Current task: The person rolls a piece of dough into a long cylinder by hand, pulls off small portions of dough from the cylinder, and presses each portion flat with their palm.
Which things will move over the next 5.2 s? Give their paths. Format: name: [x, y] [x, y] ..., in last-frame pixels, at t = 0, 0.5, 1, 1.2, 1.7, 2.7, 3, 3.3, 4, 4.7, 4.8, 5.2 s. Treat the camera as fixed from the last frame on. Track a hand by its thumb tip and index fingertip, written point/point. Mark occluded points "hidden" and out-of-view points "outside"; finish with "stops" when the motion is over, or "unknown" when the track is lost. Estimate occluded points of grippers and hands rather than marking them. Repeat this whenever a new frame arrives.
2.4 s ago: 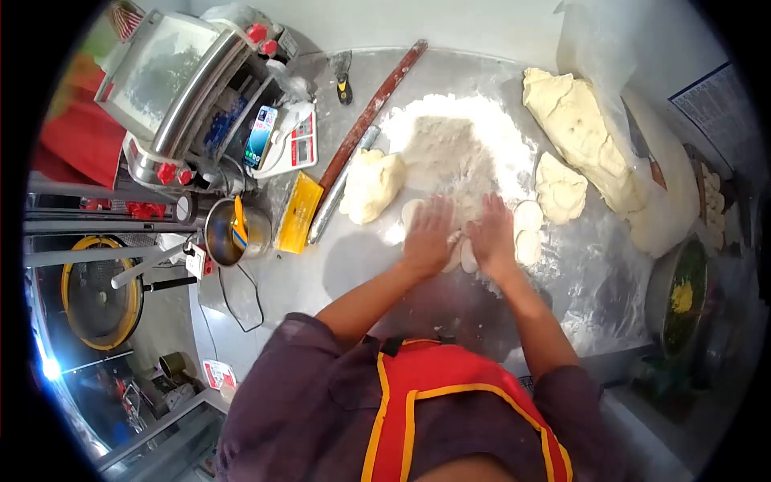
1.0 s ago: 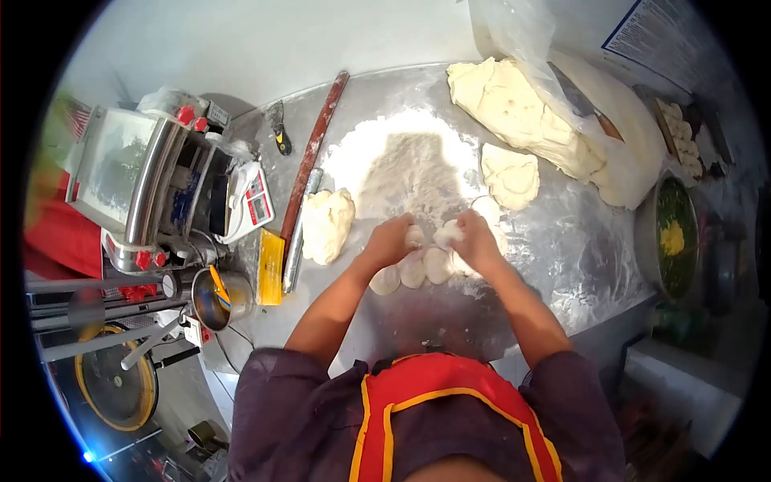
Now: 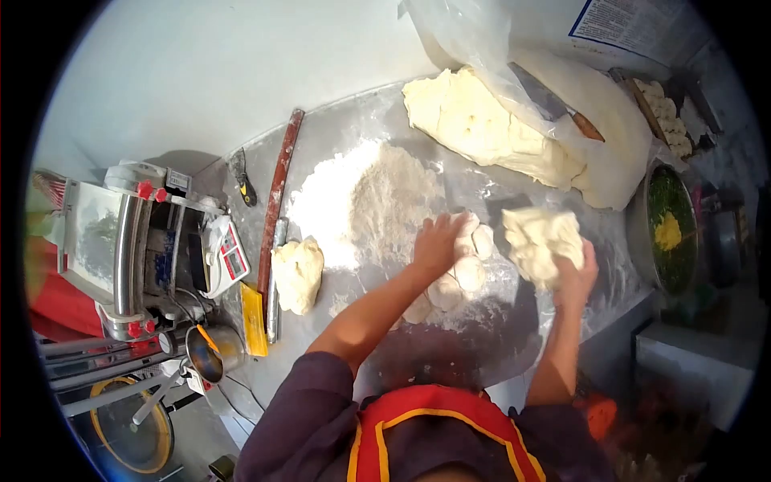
dough piece for rolling: [542, 245] [503, 324] [501, 329] [501, 329] [501, 329] [500, 329] [462, 364] [411, 362] [424, 321] [415, 317] [416, 311] [414, 354]
flat dough disc: [459, 229] [436, 228] hidden hidden hidden hidden hidden hidden hidden hidden hidden hidden
flat dough disc: [365, 324] [365, 324] [362, 322] [377, 314] [416, 305] hidden hidden hidden hidden hidden hidden hidden
flat dough disc: [445, 292] [445, 292] [445, 292] [445, 292] [425, 294] hidden hidden hidden hidden hidden hidden hidden
flat dough disc: [469, 275] [469, 275] [469, 275] [445, 287] [461, 271] hidden hidden hidden hidden hidden hidden hidden
flat dough disc: [467, 224] [515, 206] stops
flat dough disc: [483, 241] [505, 248] stops
left hand: [465, 253]/[463, 217] [444, 234]/[433, 210] [364, 335]/[354, 321] [383, 326]/[372, 312] [420, 322]/[409, 296] [434, 295]/[430, 285] [452, 309]/[460, 312] [410, 318]/[414, 320] [422, 282]/[414, 276] [415, 302]/[408, 293] [413, 284]/[406, 276] [413, 346]/[408, 338]
right hand: [557, 254]/[569, 235] [534, 315]/[539, 296] [468, 280]/[478, 263] [448, 302]/[455, 274] [460, 291]/[469, 270] [511, 327]/[523, 306] [470, 353]/[470, 331] [416, 359]/[420, 337] [430, 288]/[434, 285] [418, 307]/[424, 296] [422, 287]/[428, 285] [416, 352]/[418, 339]

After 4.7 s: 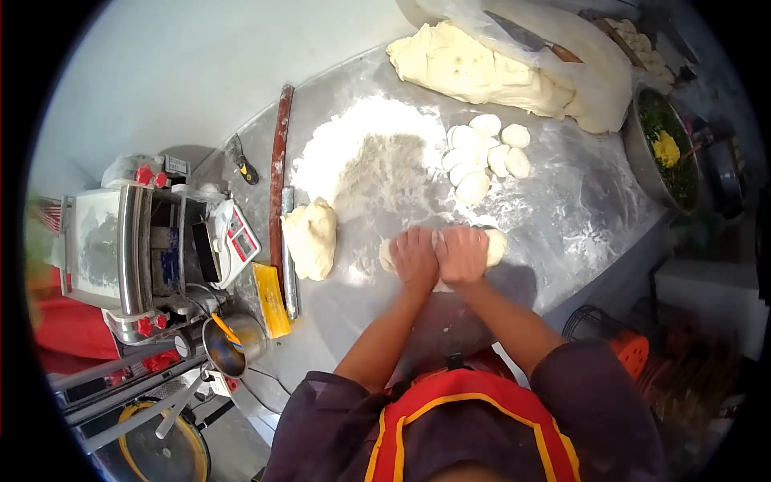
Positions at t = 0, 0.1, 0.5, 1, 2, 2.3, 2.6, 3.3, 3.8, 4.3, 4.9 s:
dough piece for rolling: [441, 252] [441, 245] [447, 290] [439, 250] [446, 284] [446, 292] [442, 262] [439, 275] [447, 301] [453, 262] [466, 264]
left hand: [437, 240]/[428, 233] [431, 221]/[423, 215] [443, 285]/[437, 278] [429, 226]/[419, 225] [431, 261]/[424, 261] [435, 293]/[426, 272] [420, 232]/[405, 210] [411, 268]/[401, 245] [444, 310]/[438, 288] [446, 222]/[434, 201] [459, 265]/[445, 237]
right hand: [441, 243]/[445, 231] [441, 222]/[447, 220] [448, 290]/[448, 276] [438, 229]/[441, 232] [444, 263]/[450, 264] [437, 294]/[436, 272] [429, 231]/[428, 207] [413, 272]/[412, 244] [445, 316]/[447, 288] [461, 232]/[469, 202] [488, 252]/[504, 224]

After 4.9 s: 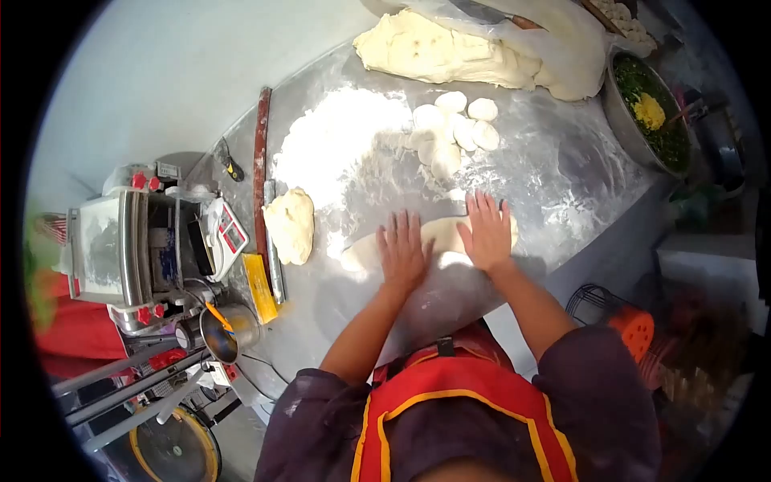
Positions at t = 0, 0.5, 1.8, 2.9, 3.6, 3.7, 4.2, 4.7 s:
dough piece for rolling: [434, 237] [436, 260] [416, 230] [407, 275] [401, 271] [404, 275] [406, 249] [413, 247]
left hand: [430, 240]/[413, 213] [444, 274]/[438, 249] [411, 206]/[386, 187] [392, 296]/[382, 276] [371, 288]/[362, 270] [374, 293]/[360, 276] [363, 256]/[361, 244] [396, 259]/[378, 236]
right hand: [459, 225]/[473, 196] [470, 273]/[474, 243] [433, 203]/[433, 172] [402, 289]/[397, 263] [387, 282]/[386, 255] [381, 292]/[375, 266] [370, 255]/[378, 226] [415, 235]/[416, 206]

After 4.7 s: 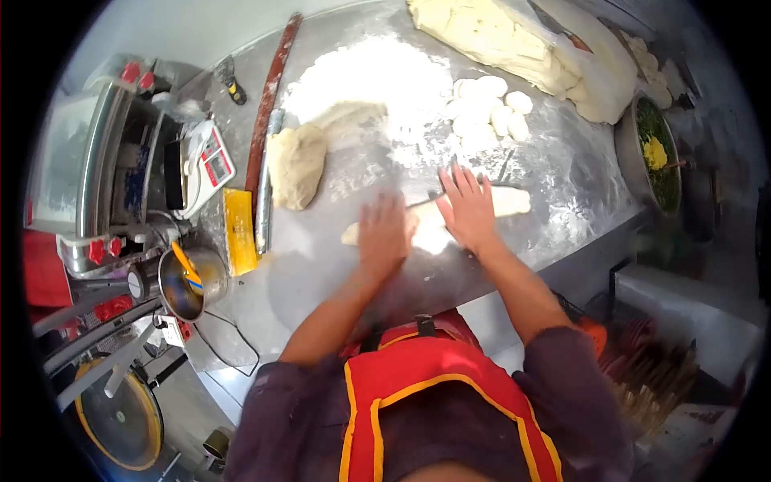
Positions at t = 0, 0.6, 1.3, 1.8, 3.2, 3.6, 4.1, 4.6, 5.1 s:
dough piece for rolling: [434, 214] [445, 218] [447, 229] [451, 230] [456, 198] [454, 231] [424, 211] [405, 215] [399, 238]
left hand: [412, 223]/[399, 195] [416, 226]/[406, 194] [407, 228]/[400, 200] [405, 271]/[403, 246] [428, 179]/[417, 150] [430, 245]/[425, 213] [443, 229]/[450, 237] [437, 227]/[433, 225] [376, 257]/[371, 222]
right hand: [439, 202]/[447, 173] [456, 218]/[466, 181] [402, 261]/[409, 223] [403, 287]/[411, 246] [489, 165]/[506, 139] [489, 221]/[497, 191] [486, 230]/[481, 203] [448, 220]/[426, 209] [487, 212]/[488, 209]

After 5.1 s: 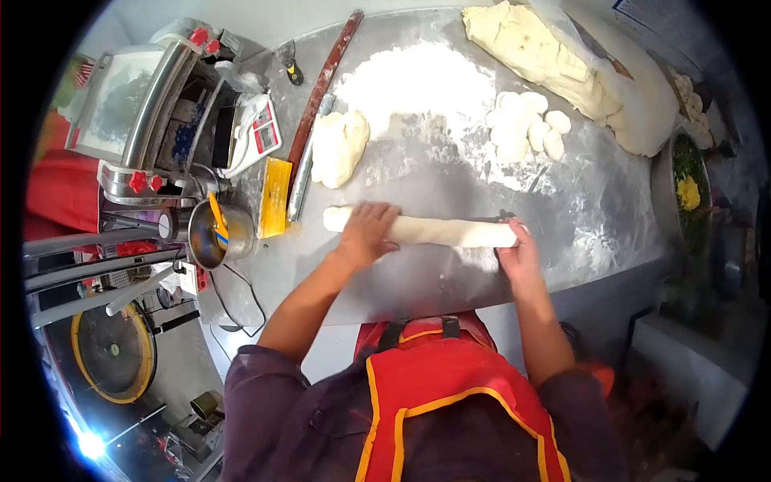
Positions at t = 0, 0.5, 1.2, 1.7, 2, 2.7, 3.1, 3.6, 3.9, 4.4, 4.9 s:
dough piece for rolling: [422, 230] [411, 232] [422, 231] [423, 230] [413, 231] [405, 231] [404, 232] [430, 233] stops
left hand: [396, 243]/[398, 209] [393, 219]/[386, 184] [422, 209]/[419, 189] [444, 225]/[441, 201] [446, 252]/[445, 215] [441, 191]/[424, 166] [455, 253]/[456, 207] [500, 249]/[493, 226] [506, 250]/[496, 227] [504, 242]/[494, 228] [494, 246]/[488, 242]
right hand: [511, 221]/[512, 218] [504, 216]/[511, 205] [476, 229]/[479, 207] [537, 215]/[560, 207] [512, 237]/[534, 211] [478, 257]/[490, 221] [483, 248]/[489, 221] [506, 238]/[506, 216] [502, 237]/[507, 220] [502, 239]/[503, 228] [505, 243]/[505, 232]

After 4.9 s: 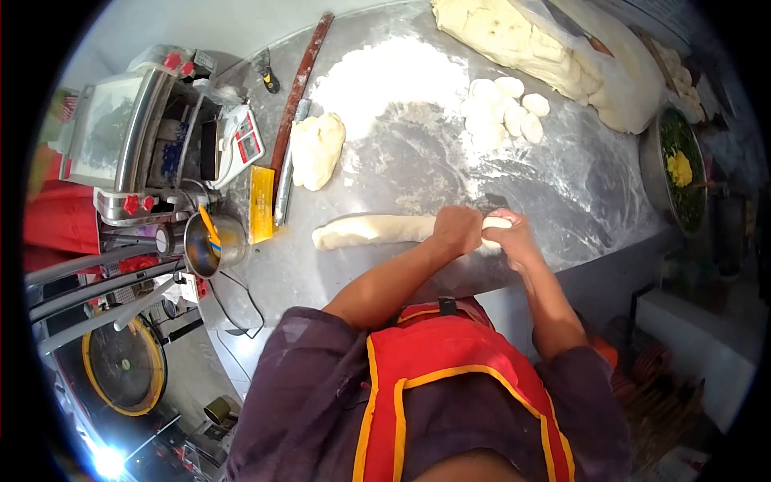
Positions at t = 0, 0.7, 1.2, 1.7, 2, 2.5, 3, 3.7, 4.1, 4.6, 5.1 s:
dough piece for rolling: [410, 228] [396, 226] [396, 228] [393, 229] [396, 231] [384, 227] [382, 228] [367, 225] [368, 225] [368, 225] [372, 230]
left hand: [474, 235]/[469, 231] [455, 234]/[448, 208] [464, 239]/[453, 218] [456, 236]/[453, 227] [454, 240]/[450, 236] [440, 229]/[427, 204] [448, 232]/[439, 218] [436, 219]/[416, 195] [420, 228]/[413, 202] [421, 231]/[414, 209] [417, 238]/[412, 232]
right hand: [483, 232]/[483, 221] [474, 170]/[488, 147] [453, 232]/[458, 214] [458, 230]/[459, 221] [462, 232]/[462, 225] [484, 206]/[498, 187] [437, 229]/[440, 215] [451, 174]/[456, 158] [417, 213]/[424, 187] [410, 223]/[412, 203] [419, 228]/[420, 219]

